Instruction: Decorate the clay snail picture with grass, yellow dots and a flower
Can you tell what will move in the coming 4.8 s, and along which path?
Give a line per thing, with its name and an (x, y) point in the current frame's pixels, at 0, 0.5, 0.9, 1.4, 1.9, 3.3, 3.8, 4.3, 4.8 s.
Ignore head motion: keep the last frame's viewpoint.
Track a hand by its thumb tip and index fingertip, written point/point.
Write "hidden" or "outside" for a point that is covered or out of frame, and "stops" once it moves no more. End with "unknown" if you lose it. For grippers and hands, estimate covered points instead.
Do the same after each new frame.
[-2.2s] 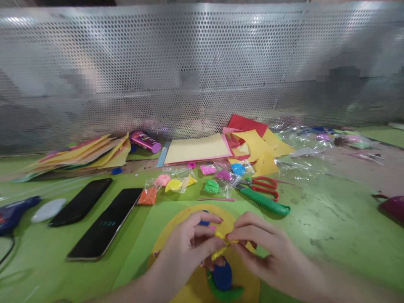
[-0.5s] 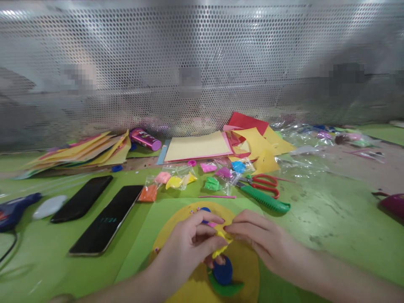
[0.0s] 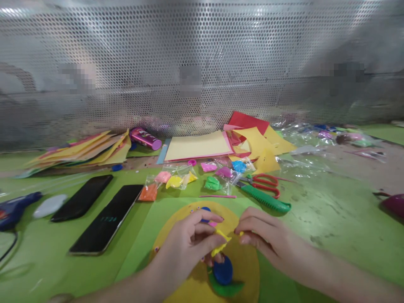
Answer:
small yellow clay dot: (241, 233) (241, 232) (243, 229) (250, 234) (251, 234) hidden hidden hidden hidden
left hand: (226, 234)/(221, 223) (225, 233)/(220, 224) (225, 234)/(220, 224) (225, 235)/(221, 225) (225, 234)/(221, 226) (223, 230)/(222, 227) (227, 232)/(223, 220) (228, 235)/(224, 229) (228, 234)/(226, 230)
right hand: (243, 231)/(237, 239) (244, 231)/(241, 235) (246, 224)/(239, 232) (251, 234)/(252, 237) (253, 235)/(254, 241) (246, 226)/(236, 211) (234, 231)/(224, 230) (236, 239)/(234, 239) (240, 243)/(226, 237)

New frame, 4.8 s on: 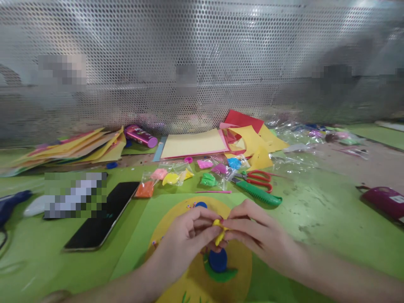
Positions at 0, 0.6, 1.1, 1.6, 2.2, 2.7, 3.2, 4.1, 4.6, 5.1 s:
small yellow clay dot: hidden hidden hidden hidden hidden hidden (232, 227) (243, 208) (235, 205) hidden
right hand: (233, 231)/(221, 227) (233, 225)/(220, 223) (232, 229)/(224, 227) (235, 228)/(220, 225) (233, 230)/(220, 226) (233, 231)/(220, 225) (235, 229)/(227, 228) (240, 210)/(242, 210) (240, 208)/(233, 210) (238, 207)/(235, 210)

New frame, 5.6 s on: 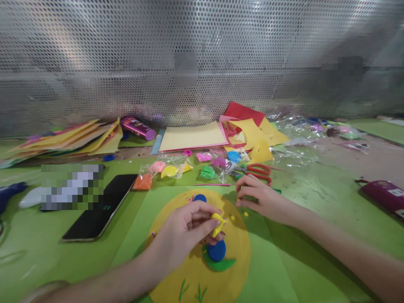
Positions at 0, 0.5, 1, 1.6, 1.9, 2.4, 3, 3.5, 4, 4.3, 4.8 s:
right hand: (236, 202)/(239, 204) (238, 201)/(231, 200) (242, 190)/(230, 189) (226, 219)/(220, 215) (228, 214)/(225, 217) (231, 215)/(218, 212) (231, 215)/(225, 216) (233, 221)/(223, 222) (232, 221)/(225, 223) (229, 221)/(229, 221) (232, 217)/(226, 218)

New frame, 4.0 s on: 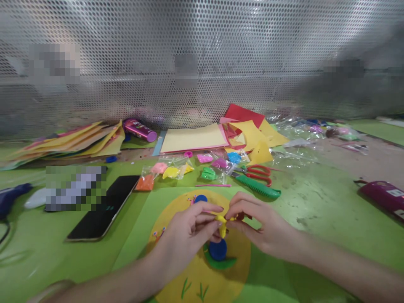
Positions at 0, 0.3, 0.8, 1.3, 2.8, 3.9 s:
yellow clay lump: (222, 224) (221, 222) (220, 222) (219, 222) (215, 218) (215, 220)
small yellow clay dot: hidden hidden (232, 218) (240, 207) (248, 199) (247, 203)
left hand: (220, 221)/(222, 213) (221, 219)/(221, 213) (219, 220)/(220, 213) (218, 218)/(220, 212) (217, 214)/(219, 211) (216, 215)/(220, 212)
right hand: (232, 220)/(226, 222) (229, 220)/(229, 221) (233, 217)/(227, 218) (241, 208)/(233, 210) (251, 200)/(246, 201) (251, 200)/(241, 200)

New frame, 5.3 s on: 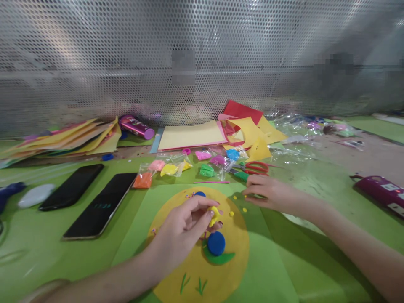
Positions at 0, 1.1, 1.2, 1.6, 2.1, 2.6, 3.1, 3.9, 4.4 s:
yellow clay lump: (214, 215) (214, 215) (214, 215) (217, 215) (218, 216) (221, 220) (221, 220) (221, 224) (220, 225)
left hand: (216, 210)/(219, 208) (215, 210)/(218, 208) (215, 210)/(218, 209) (216, 212)/(219, 208) (220, 211)/(214, 211) (227, 217)/(227, 214) (223, 212)/(221, 212) (224, 217)/(224, 215) (224, 216)/(222, 219)
right hand: (246, 196)/(244, 198) (249, 196)/(248, 201) (250, 192)/(247, 196) (241, 196)/(234, 190) (217, 230)/(220, 214) (229, 220)/(219, 224) (232, 221)/(222, 217) (236, 219)/(221, 219) (231, 228)/(224, 224)

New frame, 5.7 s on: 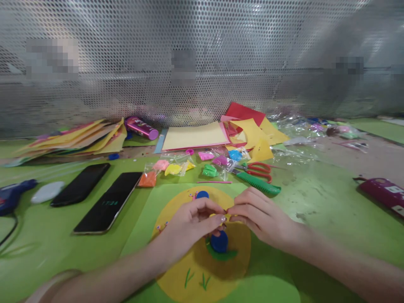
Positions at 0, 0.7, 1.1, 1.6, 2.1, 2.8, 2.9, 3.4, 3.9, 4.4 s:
yellow clay lump: (225, 218) (226, 218) (226, 218) (226, 218) (226, 218) (213, 200) (210, 198) (213, 200) (214, 201) (215, 203)
small yellow clay dot: (229, 215) (249, 185) (247, 189) hidden hidden (226, 202) (226, 202) hidden hidden hidden
left hand: (226, 215)/(224, 213) (228, 216)/(223, 218) (227, 216)/(222, 218) (227, 217)/(223, 219) (226, 215)/(223, 217) (212, 197)/(211, 201) (208, 193)/(208, 197) (212, 196)/(210, 200) (213, 196)/(211, 199) (216, 199)/(215, 199)
right hand: (237, 213)/(228, 214) (246, 188)/(243, 187) (246, 188)/(248, 192) (241, 193)/(240, 192) (231, 198)/(226, 200) (246, 175)/(233, 171) (238, 185)/(228, 183) (228, 201)/(224, 201) (228, 202)/(225, 201) (232, 199)/(222, 185)

